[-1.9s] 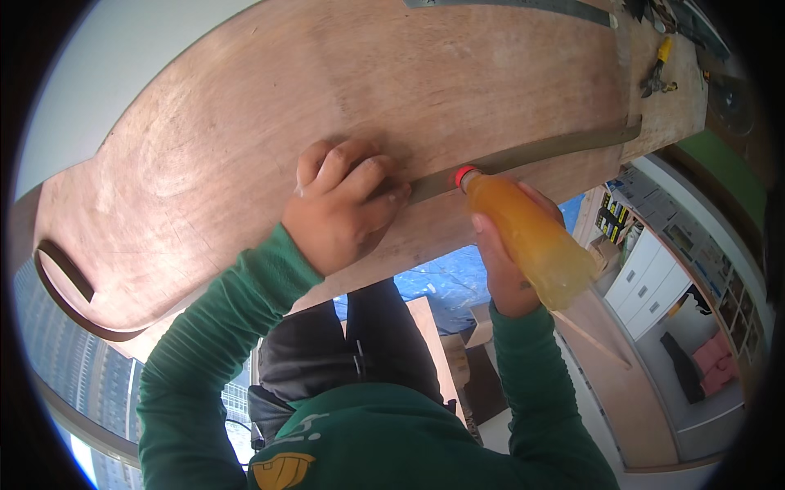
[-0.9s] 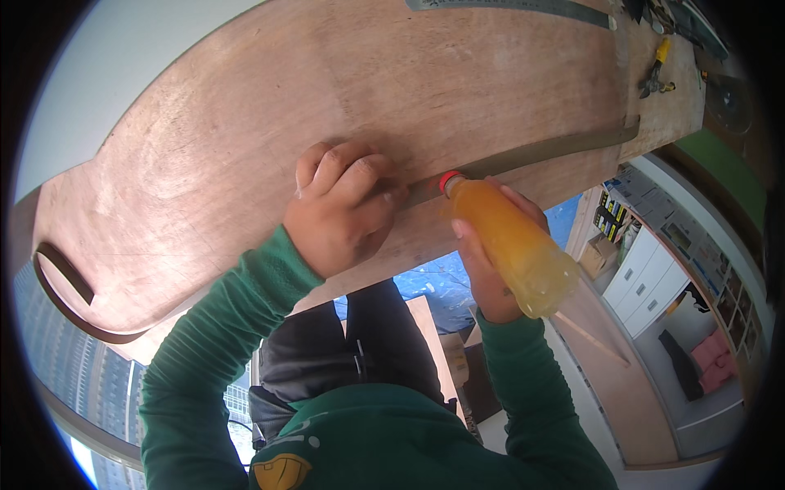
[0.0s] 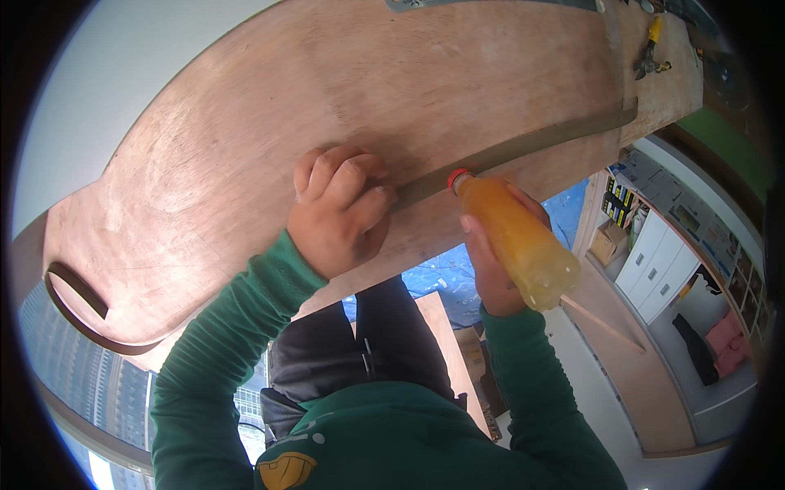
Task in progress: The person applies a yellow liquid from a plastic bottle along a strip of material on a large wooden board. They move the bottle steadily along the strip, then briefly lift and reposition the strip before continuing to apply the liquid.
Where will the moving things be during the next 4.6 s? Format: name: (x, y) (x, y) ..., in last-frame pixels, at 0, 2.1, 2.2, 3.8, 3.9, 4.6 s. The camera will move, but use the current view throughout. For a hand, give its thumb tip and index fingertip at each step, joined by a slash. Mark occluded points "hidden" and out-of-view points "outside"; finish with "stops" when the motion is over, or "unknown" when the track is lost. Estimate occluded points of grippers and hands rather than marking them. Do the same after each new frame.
plastic bottle of yellow liquid with red cap: (514, 236) (518, 209) (510, 215) (597, 241) (595, 242) (599, 251)
long olive-brown edge banding strip: (408, 192) (344, 224) (341, 224) (348, 222) (341, 226) (511, 138)
left hand: (368, 212)/(385, 199) (309, 256)/(318, 240) (302, 263)/(310, 246) (309, 244)/(320, 227) (301, 250)/(313, 236) (478, 138)/(493, 131)
right hand: (458, 217)/(502, 182) (507, 172)/(523, 167) (495, 179)/(513, 171) (597, 233)/(593, 212) (593, 234)/(589, 213) (599, 244)/(595, 224)

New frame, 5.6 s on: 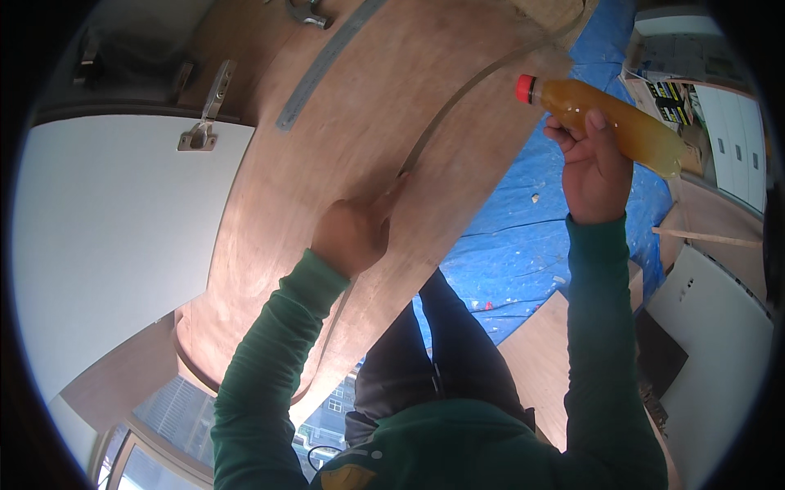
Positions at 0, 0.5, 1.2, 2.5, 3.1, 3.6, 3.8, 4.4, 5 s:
plastic bottle of yellow liquid with red cap: (604, 124) (591, 110) (484, 56) (459, 117) (486, 83) (466, 107) (466, 107) (447, 105) (455, 97)
left hand: (379, 209)/(401, 176) (376, 191)/(393, 168) (383, 197)/(395, 175) (387, 191)/(389, 183) (390, 191)/(390, 182) stops
right hand: (595, 110)/(582, 94) (575, 100)/(569, 85) (441, 70)/(453, 57) (414, 135)/(429, 112) (473, 84)/(463, 71) (454, 96)/(452, 98) (454, 97)/(453, 98) (409, 137)/(420, 113) (416, 115)/(428, 90)

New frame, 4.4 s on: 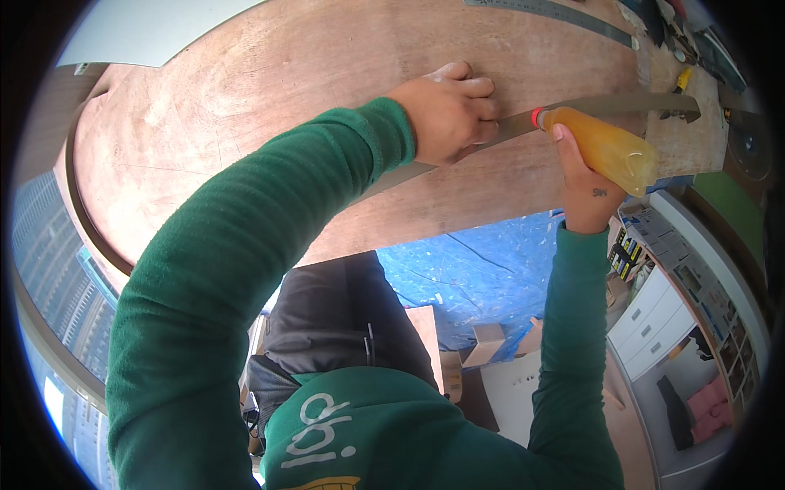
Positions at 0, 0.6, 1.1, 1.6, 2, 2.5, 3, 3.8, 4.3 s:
plastic bottle of yellow liquid with red cap: (599, 147) (601, 146) (573, 154) (589, 147) (593, 143) (599, 145) (552, 169) (576, 173) (615, 154)
long olive-brown edge banding strip: (505, 127) (506, 129) (496, 133) (502, 129) (503, 129) (504, 130) (424, 163) stops
left hand: (470, 142)/(478, 134) (469, 143)/(478, 135) (469, 142)/(479, 134) (468, 141)/(476, 133) (468, 140)/(477, 134) (469, 138)/(476, 134) (397, 167)/(405, 140) (395, 167)/(392, 142) (394, 166)/(389, 143)
right hand: (548, 128)/(569, 123) (564, 121)/(585, 118) (527, 136)/(550, 130) (555, 118)/(577, 117) (554, 116)/(573, 117) (558, 122)/(569, 121) (515, 138)/(535, 135) (523, 147)/(547, 145) (587, 122)/(594, 128)

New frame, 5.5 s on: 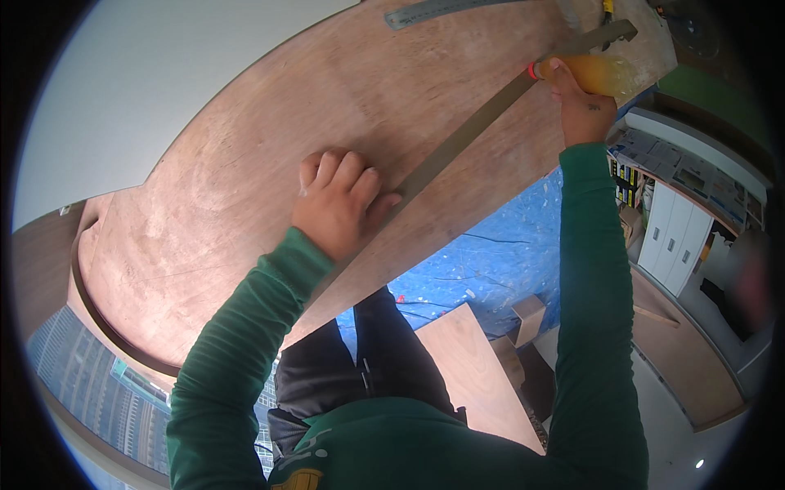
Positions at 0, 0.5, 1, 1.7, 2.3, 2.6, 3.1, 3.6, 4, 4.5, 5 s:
plastic bottle of yellow liquid with red cap: (585, 75) (587, 80) (563, 114) (544, 123) (536, 181) (514, 177) (507, 190) (488, 205) (513, 180) (532, 156) (493, 186)
long olive-brown edge banding strip: (411, 186) (410, 185) (410, 187) (409, 187) (407, 187) (405, 188) (407, 187) (403, 192) (365, 230) (366, 231) hidden
left hand: (387, 201)/(375, 184) (386, 200)/(377, 183) (388, 199)/(377, 183) (389, 198)/(374, 182) (392, 198)/(373, 183) (392, 199)/(374, 183) (393, 200)/(374, 183) (390, 207)/(375, 183) (346, 242)/(332, 218) (348, 242)/(328, 220) unknown
right hand: (550, 61)/(555, 70) (545, 70)/(553, 75) (516, 104)/(531, 100) (492, 116)/(512, 109) (537, 180)/(523, 163) (520, 169)/(505, 160) (469, 187)/(490, 165) (439, 199)/(462, 176) (456, 176)/(489, 149) (481, 145)/(502, 131) (439, 182)/(463, 158)

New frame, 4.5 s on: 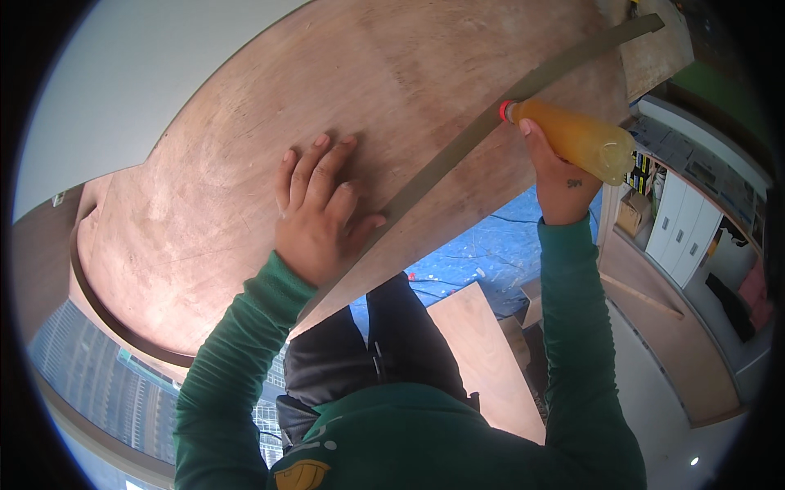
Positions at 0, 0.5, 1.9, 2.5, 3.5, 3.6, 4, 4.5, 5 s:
plastic bottle of yellow liquid with red cap: (570, 138) (532, 166) (512, 176) (548, 138) (586, 105) (567, 123) (594, 101) (505, 195) (532, 173)
right hand: (519, 123)/(540, 111) (475, 159)/(501, 135) (464, 163)/(491, 144) (495, 126)/(513, 120) (541, 92)/(553, 92) (522, 112)/(538, 101) (551, 87)/(561, 90) (458, 188)/(493, 153) (482, 162)/(514, 140)

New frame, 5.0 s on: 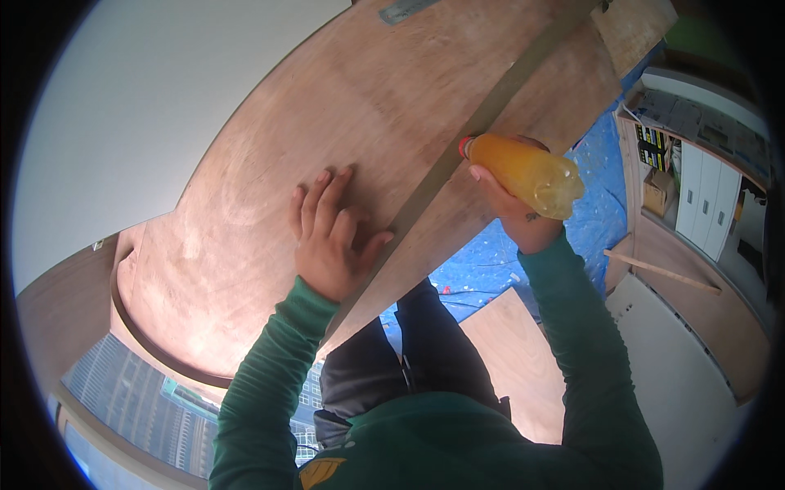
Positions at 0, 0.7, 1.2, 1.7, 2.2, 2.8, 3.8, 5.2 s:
plastic bottle of yellow liquid with red cap: (522, 173) (526, 203) (565, 151) (543, 131) (541, 152) (518, 177) (533, 142) (527, 123)
long olive-brown edge banding strip: (401, 223) (386, 244) (435, 171) (444, 160) (445, 159) (414, 214) stops
left hand: (385, 234)/(358, 220) (372, 261)/(365, 253) (420, 193)/(418, 185) (428, 184)/(428, 175) (428, 185)/(430, 176) (405, 230)/(386, 198) (405, 231)/(379, 206) (405, 231)/(380, 207)
right hand: (472, 171)/(499, 143) (521, 214)/(508, 173) (565, 146)/(549, 131) (540, 119)/(527, 115) (496, 150)/(514, 124) (466, 170)/(484, 148) (483, 130)/(497, 114) (471, 119)/(488, 105)

